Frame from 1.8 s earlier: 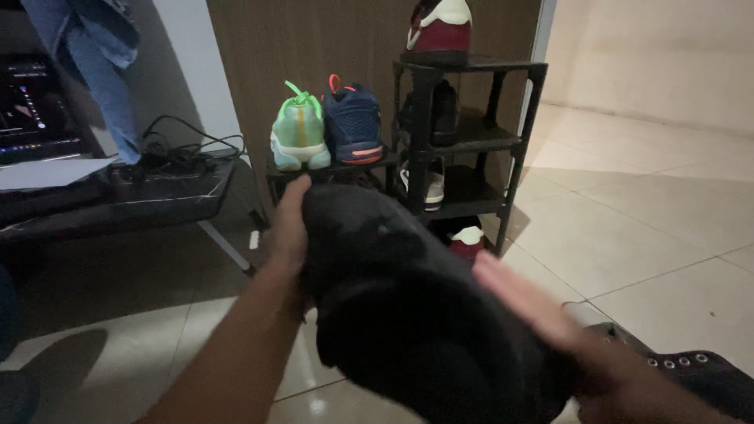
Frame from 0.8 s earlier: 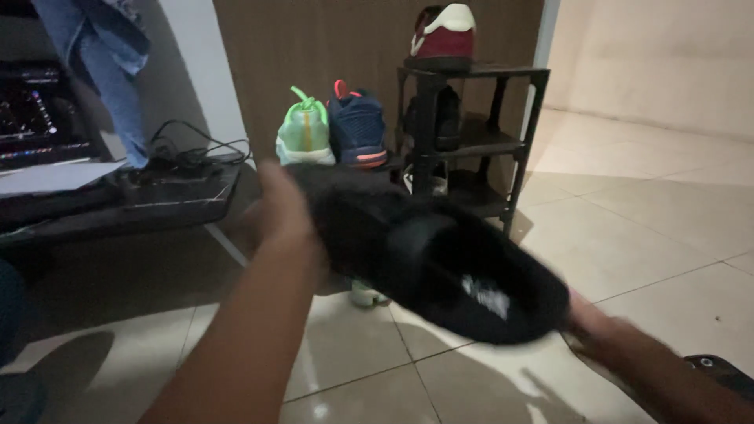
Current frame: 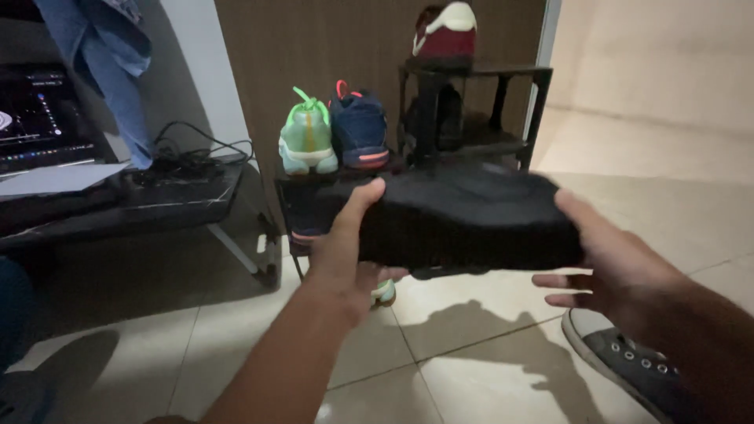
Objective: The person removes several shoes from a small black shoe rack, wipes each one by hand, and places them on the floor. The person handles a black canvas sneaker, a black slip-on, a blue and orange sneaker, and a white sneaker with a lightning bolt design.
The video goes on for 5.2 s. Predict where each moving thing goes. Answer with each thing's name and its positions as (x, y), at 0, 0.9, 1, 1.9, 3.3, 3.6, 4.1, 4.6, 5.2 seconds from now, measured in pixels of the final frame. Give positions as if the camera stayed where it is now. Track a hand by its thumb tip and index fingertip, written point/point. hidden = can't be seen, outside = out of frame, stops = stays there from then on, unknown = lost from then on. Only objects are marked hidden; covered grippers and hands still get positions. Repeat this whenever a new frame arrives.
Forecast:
black shoe: (459, 221) (450, 256) (485, 272) (624, 345) (627, 301) stops
blue and orange sneaker: (359, 127) (359, 127) (359, 127) (359, 127) (335, 130) (387, 141) (420, 247) (407, 253) (414, 236)
left hand: (379, 187)/(377, 198) (368, 217)/(372, 223) (384, 221)/(389, 224) (374, 300)/(381, 305) (265, 212)/(288, 229) (308, 175)/(334, 216) (367, 209)/(365, 236) (334, 214)/(345, 243) (319, 210)/(334, 230)
right hand: (566, 200)/(549, 240) (582, 286)/(589, 265) (589, 304)/(587, 281) (668, 412)/(637, 390) (355, 128)/(390, 93) (476, 128)/(483, 137) (527, 229)/(539, 195) (522, 259)/(525, 229) (528, 239)/(533, 201)

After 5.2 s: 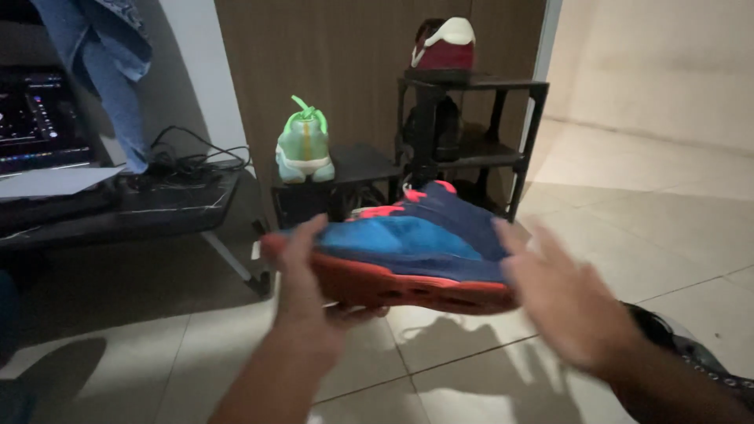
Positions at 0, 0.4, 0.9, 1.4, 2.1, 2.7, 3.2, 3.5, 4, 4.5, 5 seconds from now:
blue and orange sneaker: (406, 253) (414, 246) (448, 287) (428, 281) (424, 315) (417, 320) (438, 343) (455, 357) (470, 346) (446, 306) (392, 252)
left hand: (312, 221)/(328, 240) (342, 202)/(357, 220) (320, 210)/(362, 228) (392, 249)/(429, 261) (366, 289)/(398, 297) (408, 288)/(403, 294) (417, 310)/(371, 298) (437, 362)/(444, 348) (387, 274)/(380, 333) (386, 215)/(393, 248) (324, 182)/(334, 215)
right hand: (523, 254)/(529, 215) (445, 289)/(435, 247) (498, 319)/(491, 296) (489, 285)/(467, 226) (538, 238)/(500, 222) (456, 308)/(468, 273) (460, 335)/(449, 297) (475, 313)/(465, 285) (516, 268)/(488, 249) (500, 241)/(495, 208) (515, 287)/(507, 236)

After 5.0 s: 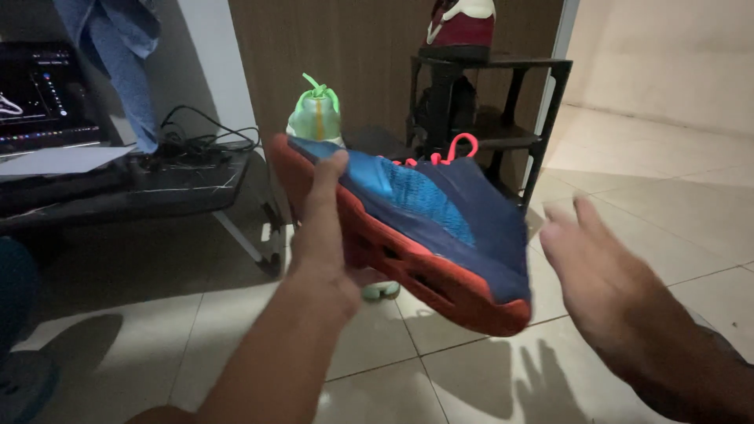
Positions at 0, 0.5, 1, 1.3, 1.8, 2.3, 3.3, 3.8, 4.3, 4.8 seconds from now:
blue and orange sneaker: (412, 230) (395, 237) (375, 225) (424, 224) (415, 254) (430, 267) (485, 330) (444, 322) (457, 334) (436, 310)
left hand: (341, 156)/(348, 193) (317, 172)/(341, 205) (271, 197)/(322, 218) (347, 236)/(396, 242) (417, 242)/(490, 253) (408, 231)/(469, 248) (445, 287)/(463, 303) (455, 263)/(474, 298) (469, 291)/(455, 281) (445, 263)/(444, 269)
right hand: (539, 269)/(531, 216) (550, 274)/(538, 221) (535, 262)/(518, 268) (474, 246)/(463, 229) (524, 209)/(487, 191) (510, 226)/(466, 215) (546, 207)/(512, 207) (474, 259)/(443, 215) (449, 253)/(433, 214) (446, 271)/(445, 206)

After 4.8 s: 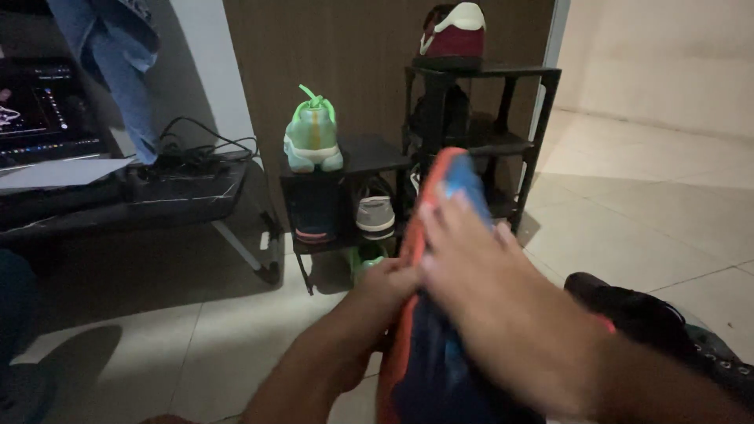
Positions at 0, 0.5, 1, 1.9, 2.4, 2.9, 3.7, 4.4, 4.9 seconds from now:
blue and orange sneaker: (434, 312) (421, 231) (484, 238) (421, 300) (407, 301) (434, 297) (410, 254) (406, 273) (477, 273)
left hand: (441, 265)/(442, 272) (374, 207)/(394, 226) (305, 168)/(344, 176) (340, 233)/(387, 213) (343, 226)/(401, 218) (360, 202)/(415, 218) (385, 194)/(332, 223) (344, 171)/(338, 188) (341, 183)/(393, 188)
right hand: (442, 273)/(441, 211) (531, 272)/(529, 284) (546, 296)/(541, 258) (471, 220)/(468, 175) (465, 243)/(445, 219) (492, 257)/(446, 257) (503, 266)/(470, 286) (483, 371)/(469, 289) (544, 319)/(543, 288)

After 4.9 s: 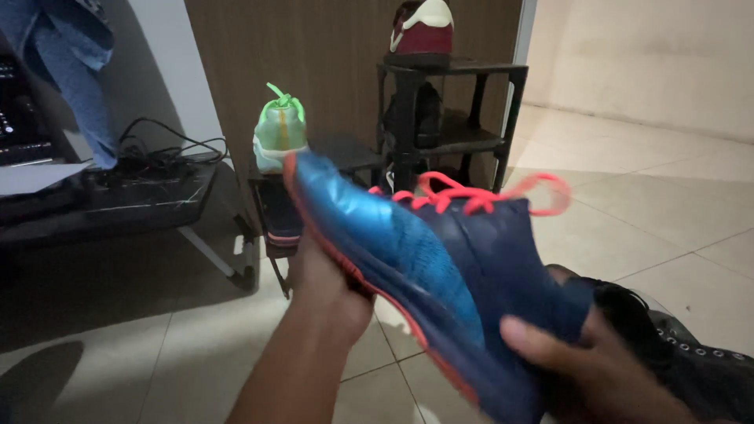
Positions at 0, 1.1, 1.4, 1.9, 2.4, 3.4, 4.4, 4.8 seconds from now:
blue and orange sneaker: (442, 277) (567, 333) (560, 342) (538, 299) stops
white sneaker with lightning bolt: (352, 208) (352, 208) (352, 208) (352, 208) (300, 219) (341, 257) hidden hidden
left hand: (305, 189)/(360, 192) (375, 276)/(383, 289) (371, 280)/(379, 294) (334, 277)/(348, 287) (287, 281)/(300, 291) (318, 220)/(364, 257) (355, 165)/(386, 212) (362, 168)/(393, 215)
right hand: (511, 318)/(512, 285) (598, 395)/(624, 359) (581, 397)/(614, 373) (491, 299)/(508, 251) (333, 234)/(346, 205) (484, 319)/(498, 316) (487, 299)/(508, 283) (478, 315)/(497, 276)

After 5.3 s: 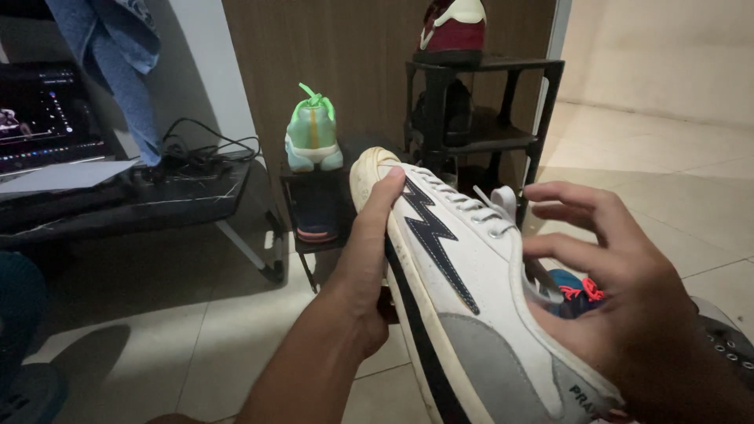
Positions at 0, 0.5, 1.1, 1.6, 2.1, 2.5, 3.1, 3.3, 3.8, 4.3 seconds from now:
white sneaker with lightning bolt: (471, 283) (465, 291) (440, 302) (446, 305) (461, 279) (422, 309) (431, 318) (461, 321) (439, 315) (437, 299)
left hand: (392, 170)/(418, 215) (417, 172)/(435, 222) (427, 201)/(442, 235) (395, 191)/(439, 247) (358, 241)/(405, 259) (406, 242)/(452, 249) (419, 250)/(455, 263) (402, 262)/(434, 279) (422, 251)/(457, 265) (387, 230)/(434, 237)
right hand: (516, 304)/(516, 264) (539, 305)/(559, 301) (479, 297)/(464, 240) (528, 229)/(522, 198) (459, 333)/(484, 271) (489, 301)/(480, 237) (489, 268)/(486, 221) (542, 199)/(533, 195) (508, 205)/(497, 227) (501, 247)/(448, 254)

